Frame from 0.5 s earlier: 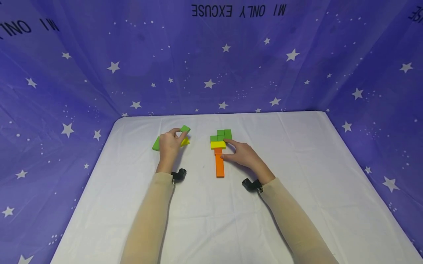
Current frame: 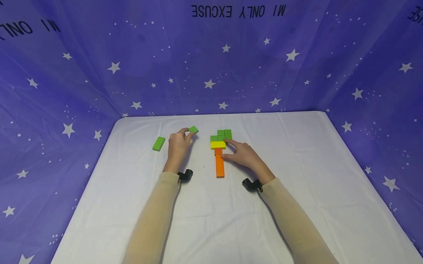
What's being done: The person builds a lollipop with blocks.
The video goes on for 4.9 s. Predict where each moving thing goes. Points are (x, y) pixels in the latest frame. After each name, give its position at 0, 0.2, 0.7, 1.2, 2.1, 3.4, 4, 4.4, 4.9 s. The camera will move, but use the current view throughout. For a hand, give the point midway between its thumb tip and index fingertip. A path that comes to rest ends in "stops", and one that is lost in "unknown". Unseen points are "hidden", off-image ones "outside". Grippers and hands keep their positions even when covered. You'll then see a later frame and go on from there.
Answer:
small green square block: (194, 130) (197, 131) (203, 130) (206, 131) (210, 132) (214, 132) stops
left hand: (190, 130) (193, 131) (200, 131) (203, 131) (206, 132) stops

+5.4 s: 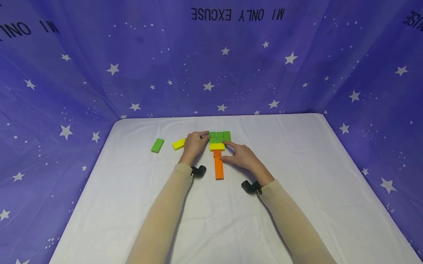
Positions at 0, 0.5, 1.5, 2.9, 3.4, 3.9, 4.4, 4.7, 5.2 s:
left hand: (208, 134) (208, 135) (196, 135) (167, 138) (157, 142) (157, 145) stops

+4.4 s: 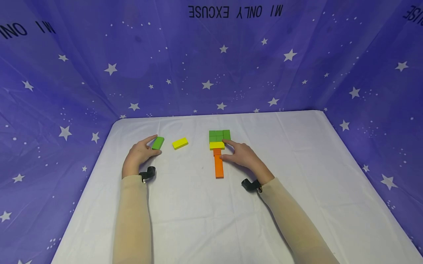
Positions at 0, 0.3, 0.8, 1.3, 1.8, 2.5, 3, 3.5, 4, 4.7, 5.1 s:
green rectangular block: (157, 144) (158, 144) (159, 145) (160, 143) (170, 138) (189, 136) (199, 137) (203, 139) (205, 139) stops
left hand: (156, 144) (157, 144) (155, 145) (157, 143) (167, 138) (187, 136) (197, 137) (201, 139) stops

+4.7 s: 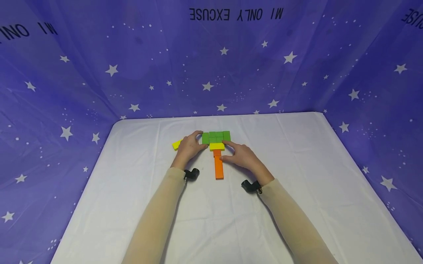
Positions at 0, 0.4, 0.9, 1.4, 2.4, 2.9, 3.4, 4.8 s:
yellow rectangular block: (178, 145) (178, 145) (178, 145) (178, 145) (178, 145) (178, 145) (181, 144) (186, 135)
left hand: (204, 139) (204, 139) (204, 139) (203, 139) (179, 136) (174, 142) (173, 147) (179, 136)

